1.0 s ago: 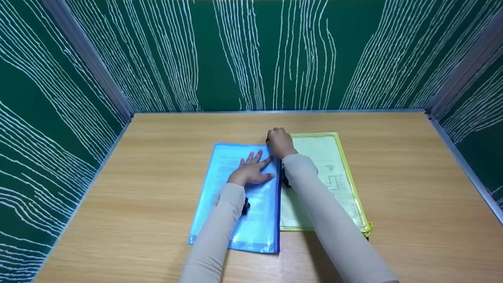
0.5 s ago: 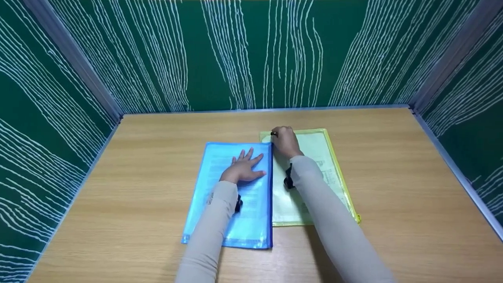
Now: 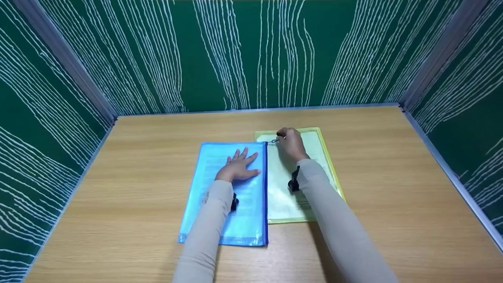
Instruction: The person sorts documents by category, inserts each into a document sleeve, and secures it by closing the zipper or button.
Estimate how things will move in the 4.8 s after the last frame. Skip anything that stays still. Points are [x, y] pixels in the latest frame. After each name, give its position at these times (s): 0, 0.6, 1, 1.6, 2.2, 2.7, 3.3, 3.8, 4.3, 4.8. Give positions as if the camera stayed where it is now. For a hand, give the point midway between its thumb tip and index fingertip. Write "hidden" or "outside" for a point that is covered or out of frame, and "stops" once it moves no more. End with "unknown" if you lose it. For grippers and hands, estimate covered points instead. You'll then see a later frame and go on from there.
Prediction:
blue zippered document sleeve: [229, 192] [229, 192] [229, 192] [228, 190] [226, 189] [226, 189] [224, 187] [224, 186] [223, 184] [219, 182]
right hand: [288, 134] [296, 146] [294, 152] [290, 154] [287, 158] [287, 159] [287, 161] [285, 162] [285, 164] [284, 168]

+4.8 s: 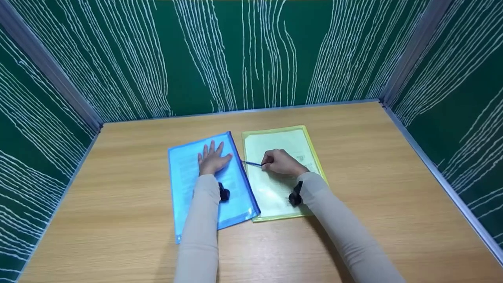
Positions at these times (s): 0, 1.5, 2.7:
blue zippered document sleeve: [209, 183] [206, 179] [202, 176]
right hand: [272, 166] [281, 186] [294, 201]

